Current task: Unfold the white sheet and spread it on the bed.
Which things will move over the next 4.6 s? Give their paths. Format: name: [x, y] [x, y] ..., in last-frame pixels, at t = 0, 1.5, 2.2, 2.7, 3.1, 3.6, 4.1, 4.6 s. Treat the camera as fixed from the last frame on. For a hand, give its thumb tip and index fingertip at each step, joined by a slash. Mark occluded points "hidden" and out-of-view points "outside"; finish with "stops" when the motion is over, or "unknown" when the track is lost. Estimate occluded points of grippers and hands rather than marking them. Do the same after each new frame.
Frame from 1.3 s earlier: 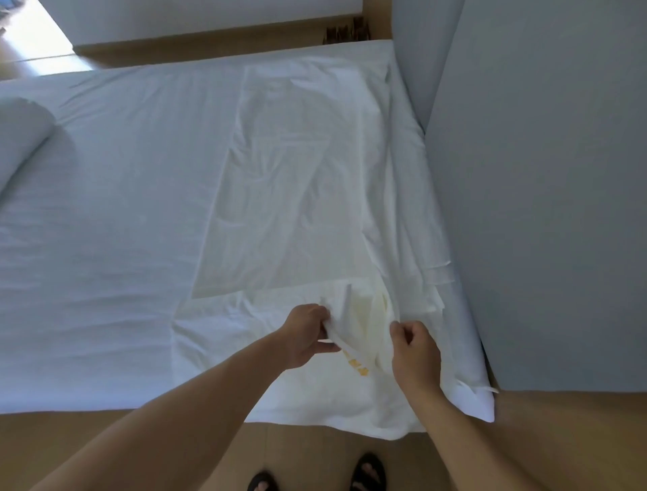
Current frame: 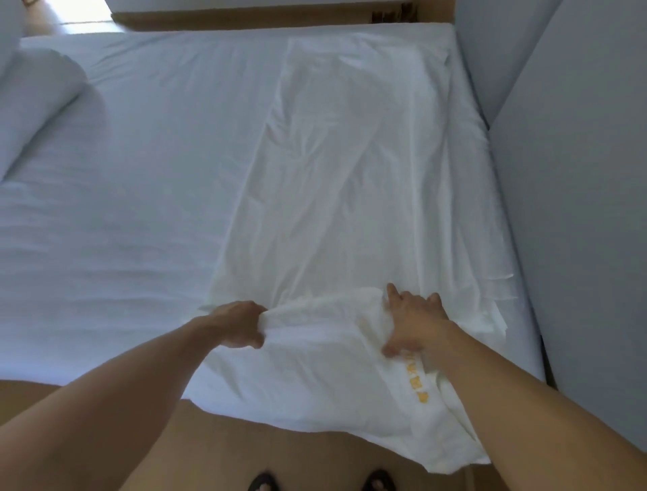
white sheet: [349, 243] [301, 241] [322, 252] [322, 252] [354, 241] [363, 228] [356, 236] [343, 227]
left hand: [261, 342]/[266, 326] [220, 288]/[231, 280] [197, 366]/[222, 335] [227, 348]/[237, 316] [386, 321]/[380, 310] [348, 276]/[355, 277] [320, 281]/[331, 279] [238, 252]/[232, 249]
right hand: [382, 345]/[393, 286] [430, 342]/[422, 336] [400, 353]/[398, 322] [419, 354]/[452, 319] [480, 366]/[497, 361] [397, 302]/[388, 318] [459, 347]/[500, 339] [454, 341]/[502, 328]

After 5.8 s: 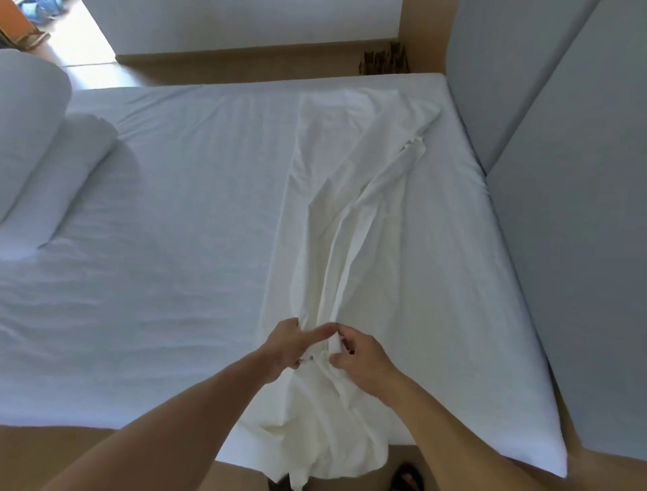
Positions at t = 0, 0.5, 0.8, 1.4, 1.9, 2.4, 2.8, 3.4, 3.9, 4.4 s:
white sheet: [334, 283] [337, 285] [385, 258] [450, 265] [363, 263] [321, 272] [319, 251] [316, 236] [327, 212] [311, 231]
left hand: [338, 328]/[321, 338] [287, 321]/[287, 316] [342, 301]/[343, 286] [372, 209]/[381, 240] [250, 225]/[256, 229] [205, 288]/[196, 294] [261, 270]/[256, 272] [275, 243]/[231, 239] [269, 186]/[270, 190] [220, 241]/[227, 244]
right hand: [329, 356]/[321, 331] [430, 309]/[426, 308] [503, 174]/[496, 166] [432, 227]/[429, 229] [310, 366]/[312, 319] [395, 280]/[412, 262] [403, 317]/[412, 295] [368, 243]/[372, 254] [380, 191]/[386, 185] [311, 280]/[304, 271]

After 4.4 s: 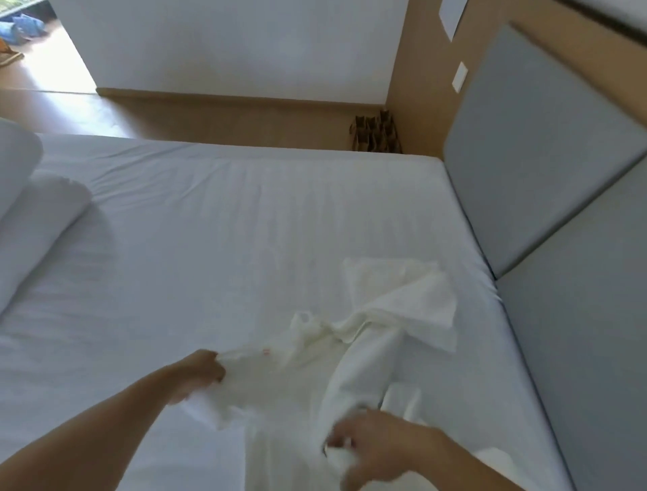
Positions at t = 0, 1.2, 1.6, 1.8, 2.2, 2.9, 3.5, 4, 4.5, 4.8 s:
white sheet: [334, 380] [359, 381] [344, 368] [342, 383] [342, 379] [347, 332] [326, 328] [351, 345] [326, 270] [416, 315]
left hand: [218, 383]/[224, 379] [313, 343]/[310, 349] [290, 341]/[281, 347] [285, 372]/[281, 376] [307, 368]/[312, 336] [321, 266]/[316, 281] [267, 171]/[263, 187] [323, 88]/[333, 112] [42, 23]/[80, 40] [454, 107]/outside
right hand: [344, 474]/[328, 444] [440, 274]/[439, 274] [409, 226]/[407, 215] [397, 311]/[412, 303] [398, 337]/[400, 346] [384, 232]/[383, 214] [412, 256]/[426, 267] [392, 185]/[374, 145] [491, 9]/[521, 3] outside

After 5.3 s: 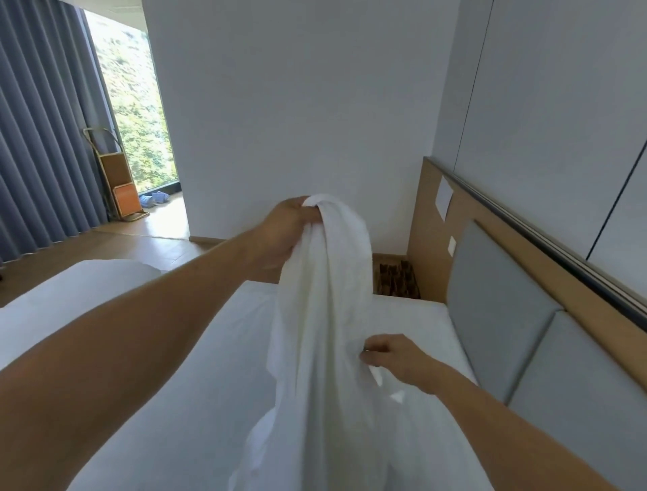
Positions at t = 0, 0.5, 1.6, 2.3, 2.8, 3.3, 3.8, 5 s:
white sheet: [323, 354] [305, 350] [329, 356] [360, 341] [360, 379] [361, 342] [369, 362] [355, 373]
left hand: [327, 219]/[337, 216] [301, 212]/[310, 212] [321, 224]/[325, 225] [315, 234]/[310, 222] [359, 281]/[360, 266] [300, 227]/[297, 220] [302, 232]/[295, 232] [370, 305]/[379, 288]
right hand: [363, 357]/[359, 357] [325, 358]/[333, 329] [352, 315]/[351, 296] [365, 223]/[373, 203] [374, 336]/[373, 304] [454, 262]/[462, 252] [469, 354]/[453, 333] [362, 255]/[357, 267]

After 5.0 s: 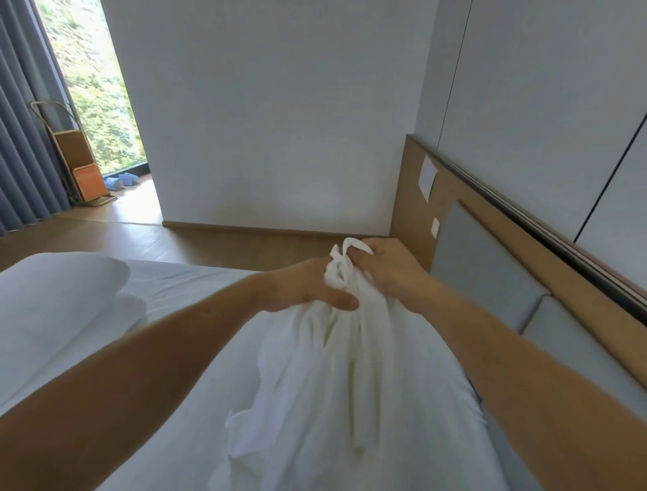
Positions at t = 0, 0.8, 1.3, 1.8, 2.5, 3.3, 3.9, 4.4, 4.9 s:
white sheet: [339, 385] [232, 334] [358, 284] [348, 360] [363, 387] [379, 347] [379, 347] outside outside
left hand: [355, 308]/[364, 286] [184, 165]/[190, 158] [240, 161]/[230, 175] [355, 245]/[346, 244] [336, 377]/[343, 372] [353, 357]/[337, 329] outside outside outside
right hand: [345, 250]/[340, 263] [325, 379]/[312, 371] [565, 52]/[574, 69] [357, 333]/[384, 271] [406, 405]/[385, 383] [398, 358]/[408, 347] outside outside outside

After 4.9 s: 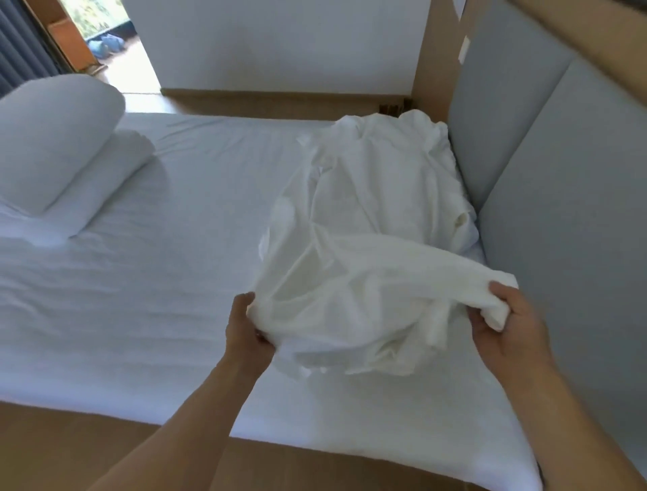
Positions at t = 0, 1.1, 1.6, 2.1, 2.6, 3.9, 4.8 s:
white sheet: [369, 253] [380, 249] [366, 245] [336, 211] [370, 246] [344, 245] [362, 221]
left hand: [266, 295]/[278, 297] [348, 232]/[349, 229] [315, 215]/[317, 208] [234, 106]/[250, 106] [55, 117]/[72, 115] [101, 93]/[117, 122] [277, 235]/[298, 146]
right hand: [486, 287]/[484, 274] [458, 208]/[477, 207] [420, 260]/[434, 238] [312, 320]/[332, 281] [523, 129]/[519, 177] [364, 73]/[344, 71] outside

